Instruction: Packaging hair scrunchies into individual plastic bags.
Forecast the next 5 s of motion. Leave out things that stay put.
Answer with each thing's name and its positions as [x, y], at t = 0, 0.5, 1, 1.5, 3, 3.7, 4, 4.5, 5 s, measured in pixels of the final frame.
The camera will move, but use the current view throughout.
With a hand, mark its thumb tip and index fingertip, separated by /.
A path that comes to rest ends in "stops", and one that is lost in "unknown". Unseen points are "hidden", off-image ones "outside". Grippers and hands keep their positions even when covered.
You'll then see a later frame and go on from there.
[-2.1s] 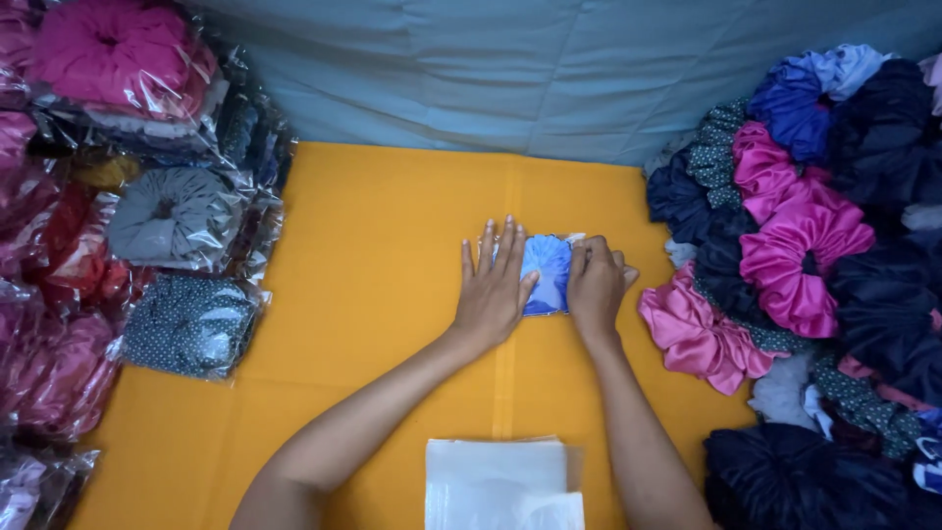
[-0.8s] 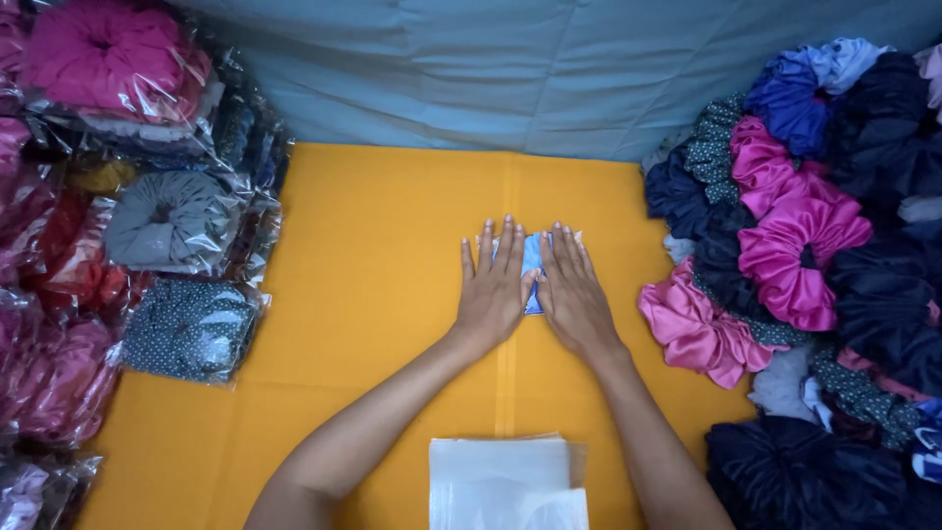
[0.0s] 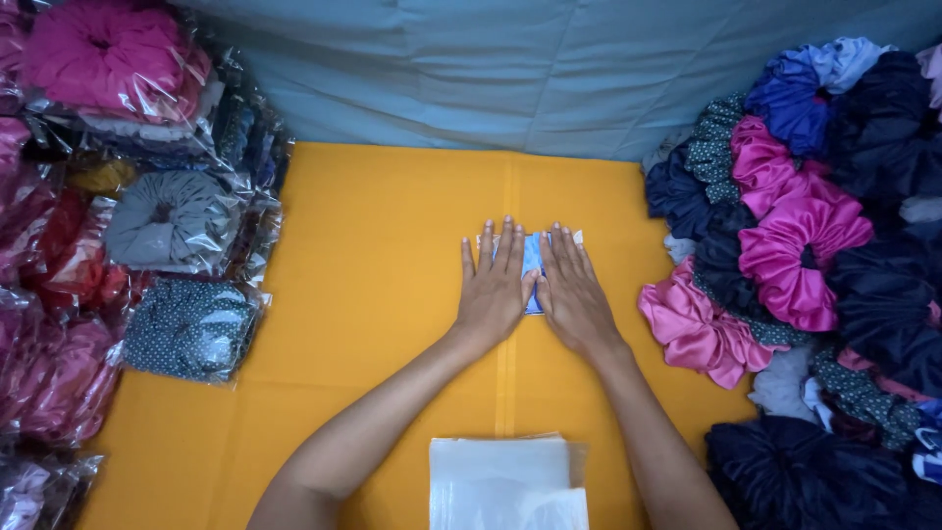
bagged two-tone blue scrunchie: [534, 272] [534, 272] [535, 271] [536, 272] [531, 271] [514, 274] [461, 284] [286, 328] [178, 331]
left hand: [534, 272]/[519, 231] [534, 271]/[518, 232] [535, 272]/[520, 231] [537, 273]/[521, 232] [492, 257]/[493, 233] [469, 258]/[455, 224] [420, 287]/[387, 231] [234, 317]/[198, 302] [112, 313]/[93, 309]
right hand: [542, 278]/[542, 234] [541, 281]/[541, 235] [543, 282]/[542, 236] [537, 304]/[545, 236] [561, 281]/[554, 225] [537, 273]/[535, 229] [490, 285]/[491, 244] [321, 329]/[320, 296] [212, 329]/[225, 297]

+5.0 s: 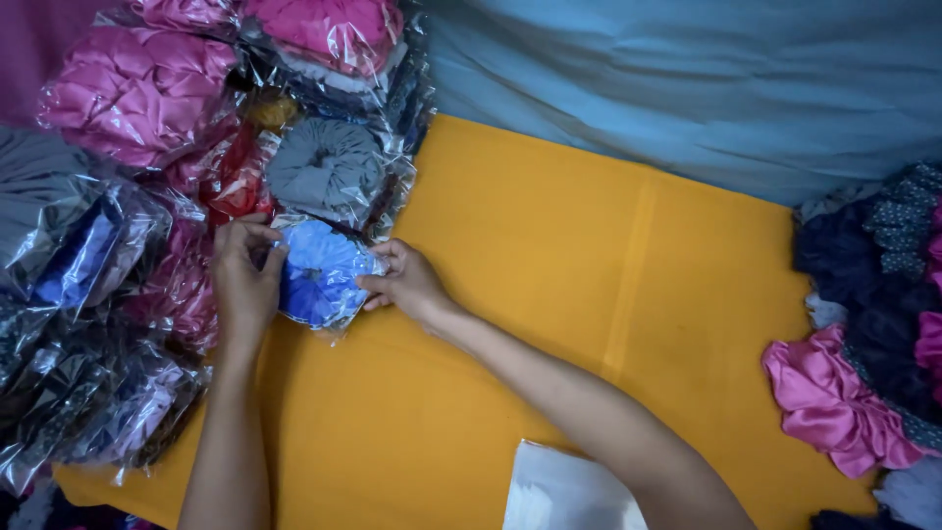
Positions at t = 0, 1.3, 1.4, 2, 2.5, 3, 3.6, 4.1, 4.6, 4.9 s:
hot pink satin scrunchie: [932, 350] [932, 350] [932, 350] [932, 350] [932, 350] outside outside [838, 285] [687, 273] [678, 273]
left hand: [286, 248]/[274, 241] [355, 282]/[302, 241] [357, 283]/[308, 245] [614, 325]/[622, 279] outside outside outside [800, 266]/[794, 239] [673, 264]/[658, 235] [653, 269]/[656, 227]
right hand: [358, 281]/[370, 253] [367, 291]/[373, 287] [380, 298]/[384, 288] [727, 287]/[713, 261] outside outside outside [883, 298]/outside [711, 270]/[744, 229] [683, 292]/[680, 274]

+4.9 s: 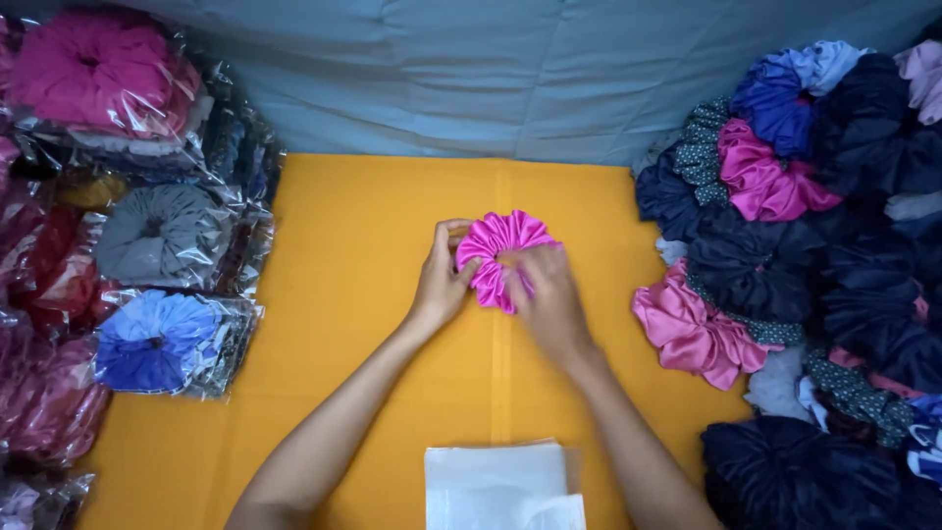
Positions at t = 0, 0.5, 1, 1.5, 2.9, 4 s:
hot pink satin scrunchie: [506, 259] [524, 251] stops
left hand: [480, 261]/[470, 223] [479, 272]/[502, 257] [489, 282]/[502, 264] [501, 292]/[496, 283] [494, 298]/[504, 274] [491, 298]/[496, 277]
right hand: [508, 275]/[499, 260] [525, 292]/[517, 284] [515, 297]/[507, 281] [512, 311]/[508, 277] [522, 295]/[518, 285] [512, 296]/[504, 282]

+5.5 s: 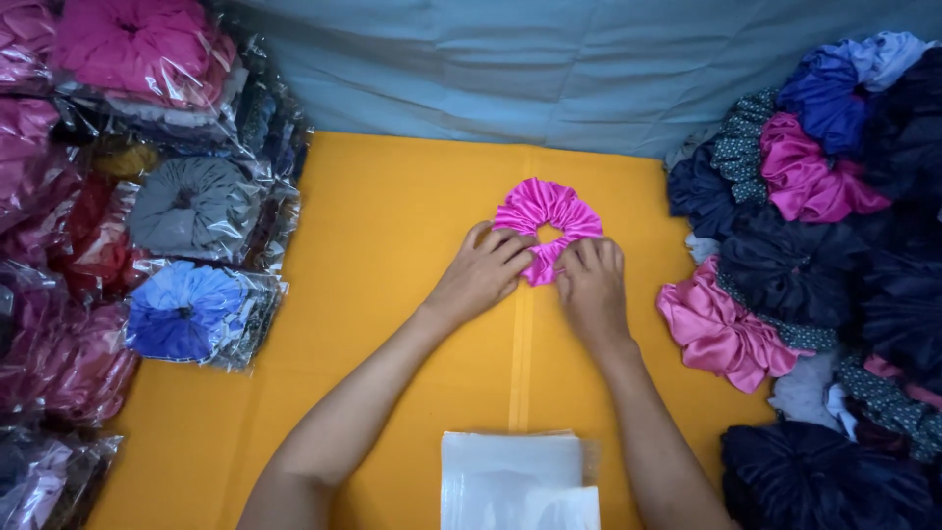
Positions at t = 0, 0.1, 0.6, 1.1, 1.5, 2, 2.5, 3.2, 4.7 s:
left hand: [521, 274]/[529, 260] [526, 269]/[527, 258] [515, 272]/[523, 261] [513, 275]/[523, 254] [523, 268]/[520, 263] [521, 276]/[529, 263] [519, 277]/[523, 265] [519, 274]/[518, 263] [508, 274]/[511, 264]
right hand: [564, 277]/[560, 272] [561, 278]/[559, 273] [553, 276]/[547, 262] [540, 285]/[532, 266] [542, 293]/[544, 273] [561, 278]/[556, 273] [559, 278]/[554, 270] [558, 277]/[553, 275] [535, 283]/[526, 266]

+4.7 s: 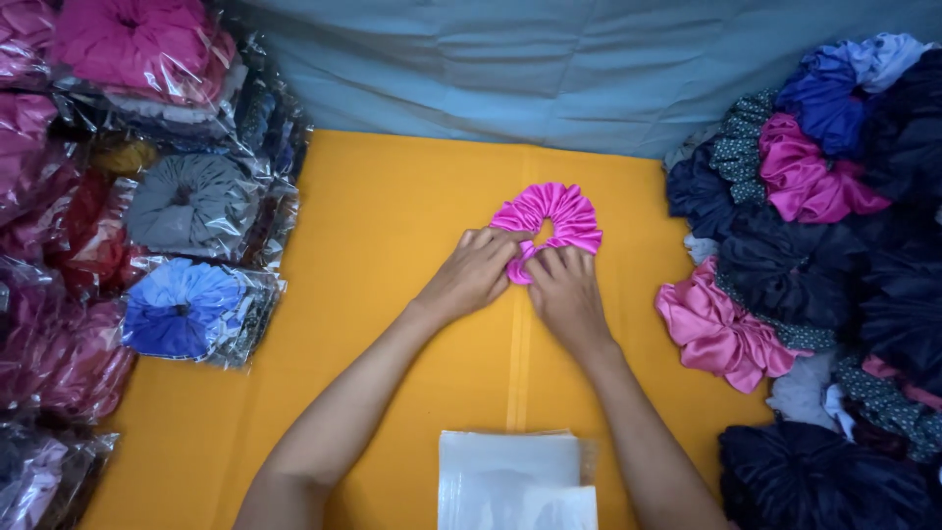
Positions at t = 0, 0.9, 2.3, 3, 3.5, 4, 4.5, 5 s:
left hand: [509, 274]/[511, 264] [513, 273]/[525, 266] [501, 267]/[524, 253] [519, 266]/[516, 265] [520, 269]/[525, 258] [523, 273]/[526, 260] [516, 276]/[531, 254] [518, 267]/[522, 262]
right hand: [536, 282]/[527, 265] [541, 286]/[541, 270] [539, 281]/[535, 258] [551, 278]/[541, 260] [567, 277]/[561, 271] [559, 279]/[549, 264] [539, 287]/[539, 266] [530, 286]/[537, 261]

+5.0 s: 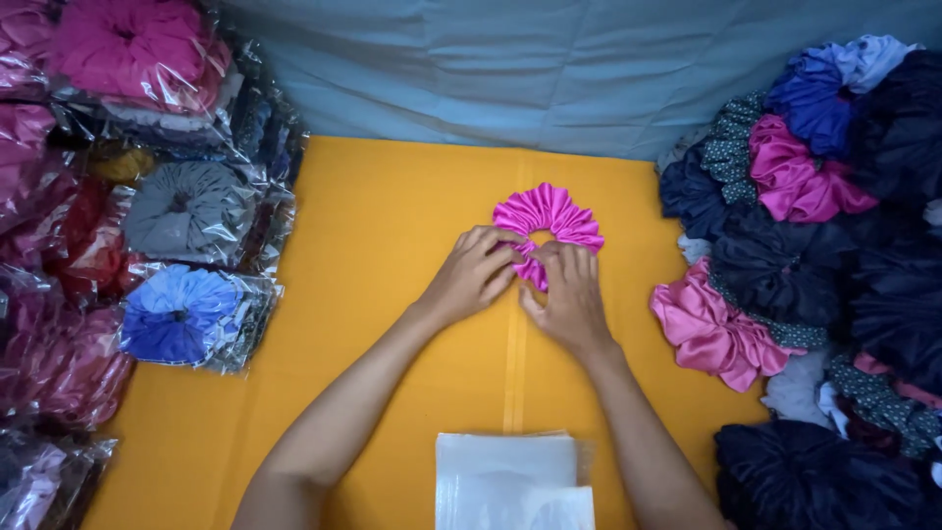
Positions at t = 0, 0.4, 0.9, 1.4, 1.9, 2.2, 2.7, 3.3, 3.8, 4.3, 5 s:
hot pink satin scrunchie: [545, 236] [545, 240] [538, 244] [530, 252] [531, 251] [532, 255] [540, 255] [543, 258] stops
clear plastic bag: hidden hidden hidden hidden hidden hidden hidden hidden [504, 476] [521, 418] [482, 302]
left hand: [514, 269]/[517, 263] [513, 281]/[523, 265] [524, 273]/[506, 232] [497, 247]/[495, 230] [515, 294]/[522, 242] [526, 292]/[523, 244] [525, 293]/[536, 268] [515, 331]/[516, 321] [502, 427]/[519, 423] [511, 376]/[516, 375] [466, 246]/[475, 249]
right hand: [526, 288]/[533, 263] [554, 279]/[551, 280] [531, 270]/[528, 241] [560, 269]/[551, 240] [532, 291]/[533, 235] [548, 291]/[533, 259] [549, 264]/[552, 261] [550, 298]/[550, 289] [531, 346]/[535, 340] [547, 282]/[536, 262] [549, 253]/[533, 235]

